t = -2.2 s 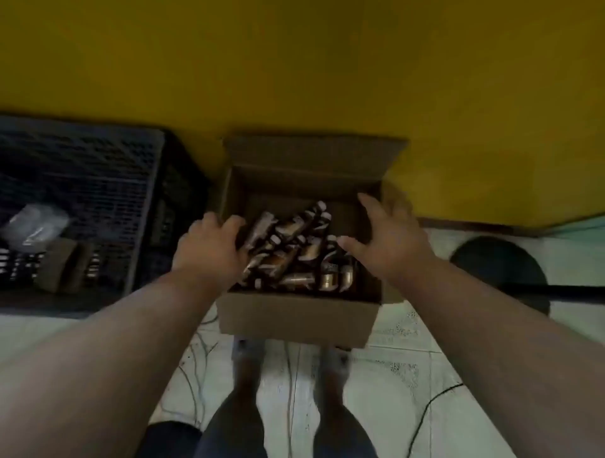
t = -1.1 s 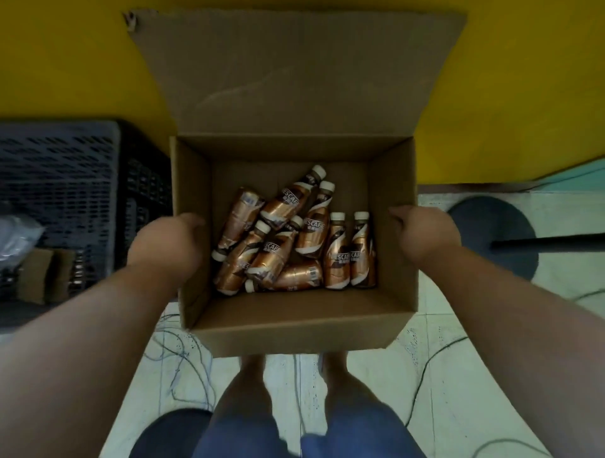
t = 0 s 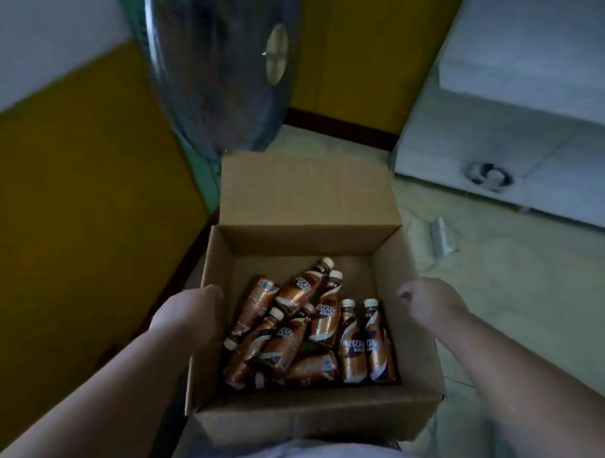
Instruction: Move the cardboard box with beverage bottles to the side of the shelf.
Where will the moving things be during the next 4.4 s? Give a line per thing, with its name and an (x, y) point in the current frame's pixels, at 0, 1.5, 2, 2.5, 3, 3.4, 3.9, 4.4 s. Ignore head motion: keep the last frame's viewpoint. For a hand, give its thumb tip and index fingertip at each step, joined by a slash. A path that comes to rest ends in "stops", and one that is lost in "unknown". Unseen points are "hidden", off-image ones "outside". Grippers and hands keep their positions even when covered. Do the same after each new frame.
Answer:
open cardboard box: (312, 312) outside outside outside outside outside outside outside
left hand: (203, 315)/(221, 290) outside outside outside outside outside outside outside
right hand: (407, 299)/(395, 294) outside outside outside outside outside outside outside

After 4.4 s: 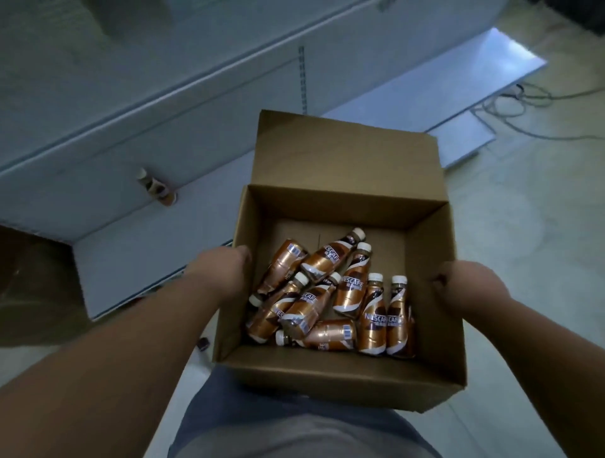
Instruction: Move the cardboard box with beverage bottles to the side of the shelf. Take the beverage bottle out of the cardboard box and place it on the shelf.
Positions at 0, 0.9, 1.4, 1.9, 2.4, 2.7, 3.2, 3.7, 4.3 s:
open cardboard box: (342, 281) (341, 308) (336, 307) (340, 304) stops
brown Nescafe bottle: (279, 269) (279, 269) (279, 269) (318, 288) (311, 294) (258, 301) (129, 270) (148, 221) (154, 204)
brown Nescafe bottle: (353, 282) (353, 282) (353, 282) (323, 295) (325, 300) (307, 296) (211, 236) (194, 214) (186, 184)
left hand: (236, 271)/(246, 253) (300, 276)/(305, 274) (304, 279)/(307, 275) (319, 289)/(317, 278) (325, 282)/(318, 275) (289, 281)/(299, 264) (143, 253)/(153, 230) (163, 195)/(153, 181) (179, 181)/(178, 166)
right hand: (436, 280)/(433, 278) (382, 335)/(381, 329) (366, 338)/(368, 338) (344, 303)/(345, 310) (346, 296)/(356, 297) (332, 275)/(333, 278) (193, 223)/(209, 215) (176, 194)/(191, 192) (182, 167)/(192, 164)

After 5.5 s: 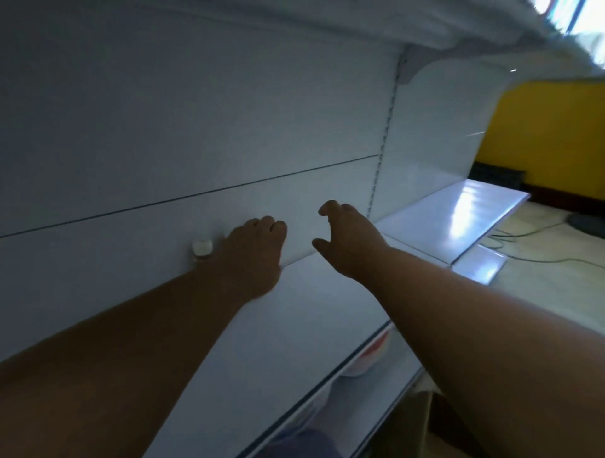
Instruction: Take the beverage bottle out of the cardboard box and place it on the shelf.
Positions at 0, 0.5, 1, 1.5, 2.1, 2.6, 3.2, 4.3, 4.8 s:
brown Nescafe bottle: outside outside outside outside (485, 391) (334, 266) (297, 241) hidden hidden
brown Nescafe bottle: outside outside outside outside (540, 444) (382, 277) (317, 241) hidden hidden
left hand: (281, 262)/(281, 237) (498, 392)/(494, 361) outside outside (501, 391)/(493, 398) (343, 245)/(338, 249) (297, 232)/(300, 211) (539, 438)/(546, 424) outside
right hand: (313, 240)/(321, 210) (561, 373)/(559, 343) outside outside (527, 407)/(530, 404) (374, 245)/(378, 251) (313, 230)/(319, 226) (567, 376)/(572, 351) outside

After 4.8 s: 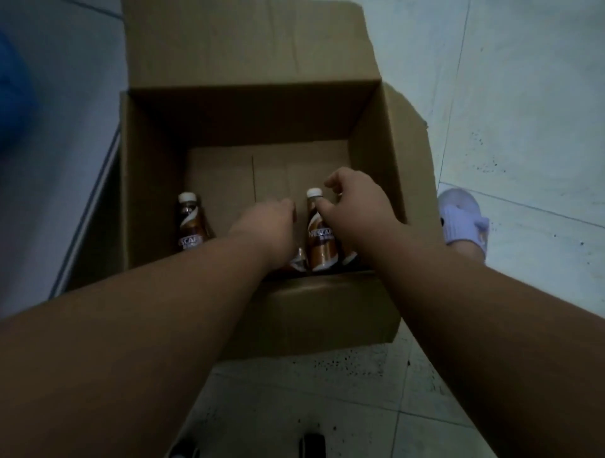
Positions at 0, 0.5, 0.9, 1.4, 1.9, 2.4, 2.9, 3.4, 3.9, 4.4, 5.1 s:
brown Nescafe bottle: (191, 225) (191, 225) (191, 225) (191, 225) (191, 225) (191, 225) (191, 225) (191, 225) (200, 219) (262, 221) outside
brown Nescafe bottle: (293, 261) (277, 254) (135, 108) hidden hidden hidden hidden hidden hidden hidden hidden
brown Nescafe bottle: (320, 233) (315, 229) (259, 9) hidden hidden hidden hidden hidden hidden hidden hidden
brown Nescafe bottle: (350, 251) (350, 251) (350, 251) (350, 251) (350, 251) (350, 251) (350, 251) (350, 251) (350, 251) (340, 209) hidden
left hand: (294, 242)/(295, 219) (286, 263)/(275, 246) (139, 147)/(118, 131) unknown
right hand: (315, 197)/(324, 178) (305, 216)/(317, 215) outside unknown

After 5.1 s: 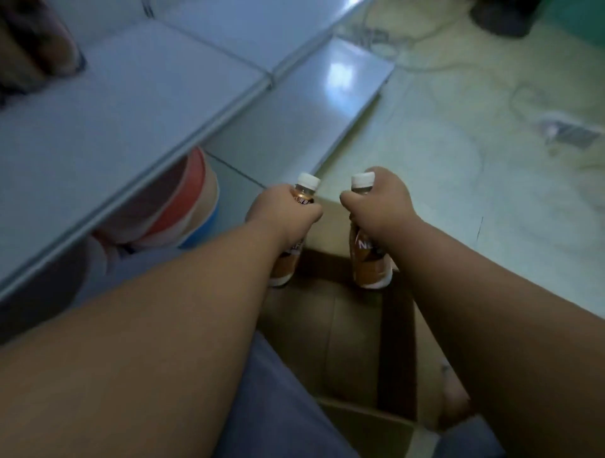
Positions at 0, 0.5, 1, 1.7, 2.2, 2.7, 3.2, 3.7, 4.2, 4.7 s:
brown Nescafe bottle: (291, 231) (63, 38) outside outside outside stops
brown Nescafe bottle: (369, 234) (143, 43) outside outside outside stops
left hand: (315, 211)/(306, 213) (85, 5)/outside outside outside outside outside outside outside outside outside
right hand: (346, 196)/(358, 197) outside outside outside outside outside outside outside outside outside

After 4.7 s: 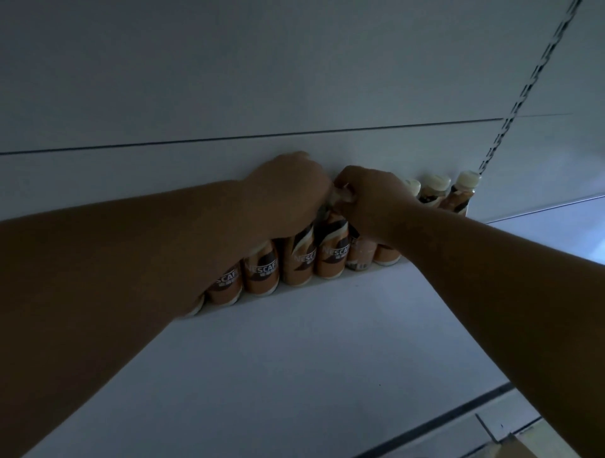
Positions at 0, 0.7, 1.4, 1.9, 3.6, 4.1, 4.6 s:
brown Nescafe bottle: (332, 238) (330, 240) (333, 240) (334, 253) stops
brown Nescafe bottle: (360, 251) (360, 251) (360, 251) (360, 251) hidden hidden (365, 238)
brown Nescafe bottle: (389, 246) (389, 246) (389, 246) (395, 230) stops
left hand: (314, 203)/(315, 197) (316, 209)/(309, 187) (314, 203)/(312, 187) (351, 209)/(359, 189) unknown
right hand: (335, 199)/(335, 183) (332, 198)/(331, 183) (335, 200)/(335, 172) (403, 192)/(392, 170) (396, 193)/(396, 177) (397, 196)/(394, 173) (397, 195)/(400, 171)

